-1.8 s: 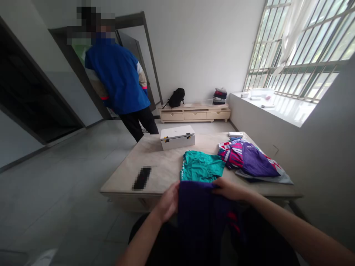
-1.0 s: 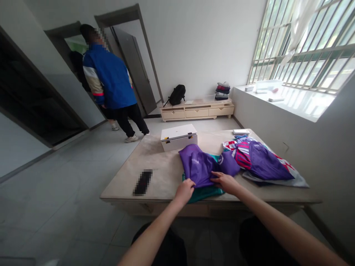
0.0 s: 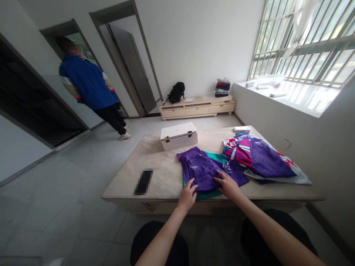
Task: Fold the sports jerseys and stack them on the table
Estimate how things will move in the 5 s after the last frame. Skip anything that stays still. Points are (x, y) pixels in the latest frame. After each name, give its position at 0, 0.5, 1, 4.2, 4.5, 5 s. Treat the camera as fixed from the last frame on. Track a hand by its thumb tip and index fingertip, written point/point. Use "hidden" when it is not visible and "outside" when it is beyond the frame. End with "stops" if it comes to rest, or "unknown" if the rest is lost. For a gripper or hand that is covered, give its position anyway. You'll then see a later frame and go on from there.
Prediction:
dark purple jersey: (204, 170) (203, 169) (208, 230) (189, 202) stops
purple jersey with pink-striped sleeve: (263, 160) (263, 160) (263, 160) (208, 237) (215, 225) (211, 212)
left hand: (194, 193)/(199, 186) (189, 181)/(193, 176) (178, 150)/(181, 149) (184, 235)/(183, 226) (167, 197)/(170, 194) (165, 181)/(167, 178)
right hand: (220, 189)/(214, 179) (223, 176)/(216, 172) (231, 160)/(223, 157) unknown

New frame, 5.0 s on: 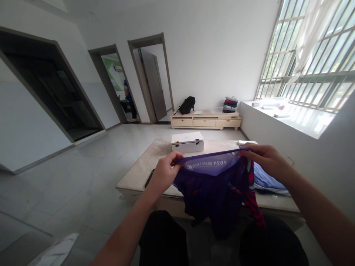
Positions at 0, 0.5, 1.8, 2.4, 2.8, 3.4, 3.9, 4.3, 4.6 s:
purple jersey with pink-striped sleeve: (214, 192) (215, 200) (210, 206) (216, 207) (217, 205) (215, 199) (222, 200) (230, 214) (222, 174)
left hand: (184, 162)/(185, 160) (186, 167)/(185, 168) (211, 166)/(213, 174) (208, 178)/(204, 164) (207, 172)/(206, 172) (216, 189)/(212, 177) (207, 181)/(209, 186) (209, 197)/(214, 198) (206, 125)/(206, 129)
right hand: (241, 152)/(237, 154) (243, 161)/(242, 159) (212, 170)/(214, 176) (217, 173)/(220, 177) (226, 168)/(228, 172) (229, 164)/(225, 162) (233, 166)/(229, 163) (242, 171)/(237, 170) (229, 105)/(230, 106)

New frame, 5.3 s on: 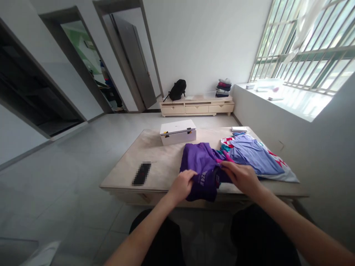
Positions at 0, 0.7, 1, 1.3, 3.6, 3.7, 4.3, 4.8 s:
lavender jersey: (254, 154) (254, 154) (254, 154) (254, 154) (219, 213) (213, 213) (208, 206) (218, 211)
left hand: (190, 179)/(198, 175) (185, 151)/(187, 146) (196, 175)/(197, 166) (196, 174)/(196, 164) (207, 208)/(210, 203) (206, 214)/(201, 200) (187, 210)/(187, 210) (203, 243)/(198, 227)
right hand: (224, 167)/(219, 163) (202, 134)/(200, 130) (205, 172)/(204, 163) (206, 169)/(206, 162) unknown

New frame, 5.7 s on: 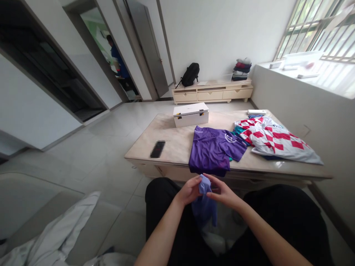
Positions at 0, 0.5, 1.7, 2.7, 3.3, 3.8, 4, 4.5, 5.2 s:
lavender jersey: (204, 203) (210, 206) (221, 200) (218, 218) (217, 240) (207, 209) (212, 190) (210, 162) (208, 157)
left hand: (202, 179)/(206, 180) (215, 180)/(213, 183) (199, 170)/(201, 170) (209, 194)/(203, 194) (202, 201)/(205, 202) (182, 171)/(173, 171) (177, 142)/(171, 139) (177, 129)/(174, 118) (162, 124)/(168, 112)
right hand: (208, 194)/(203, 175) (211, 190)/(213, 188) (252, 200)/(247, 187) (253, 203)/(248, 196) (268, 265)/(249, 249) (245, 171)/(250, 168) (254, 141)/(251, 138) (262, 118)/(254, 114) (254, 110)/(249, 106)

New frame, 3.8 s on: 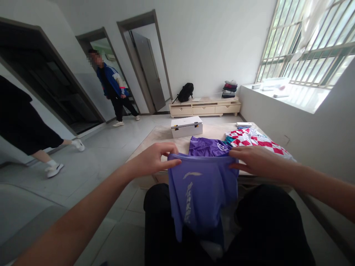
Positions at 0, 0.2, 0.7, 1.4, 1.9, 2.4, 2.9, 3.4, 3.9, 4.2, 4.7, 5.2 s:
lavender jersey: (201, 194) (205, 178) (203, 159) (202, 157) (215, 161) (206, 205) (216, 191) (218, 173) (222, 163) (222, 163) (217, 112) (219, 82)
left hand: (182, 162)/(175, 163) (178, 142)/(173, 141) (177, 133)/(176, 125) (166, 130)/(170, 122) (177, 140)/(175, 139) (197, 156)/(193, 161) (219, 144)/(205, 133) (197, 147)/(199, 144) (199, 136)/(201, 135) (202, 150)/(207, 147) (200, 50)/(197, 57) (206, 106)/(207, 106)
right hand: (230, 165)/(234, 164) (233, 141)/(232, 140) (238, 126)/(233, 123) (233, 120)/(230, 118) (236, 118)/(233, 118) (263, 161)/(251, 169) (213, 150)/(205, 141) (219, 130)/(218, 128) (234, 121)/(233, 117) (247, 133)/(246, 130) (228, 34)/(229, 34) (237, 68)/(236, 65)

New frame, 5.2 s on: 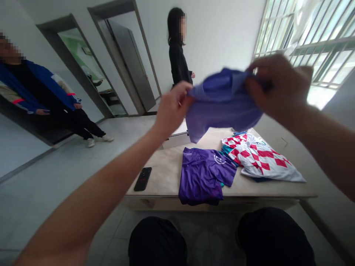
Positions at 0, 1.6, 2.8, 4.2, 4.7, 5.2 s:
lavender jersey: (222, 103) (212, 107) (205, 173) stops
red and white checkered jersey: (262, 157) (262, 157) (262, 157) (228, 210) (224, 231) (218, 260)
left hand: (202, 135)/(203, 132) (184, 106)/(183, 108) (201, 181)/(200, 170) unknown

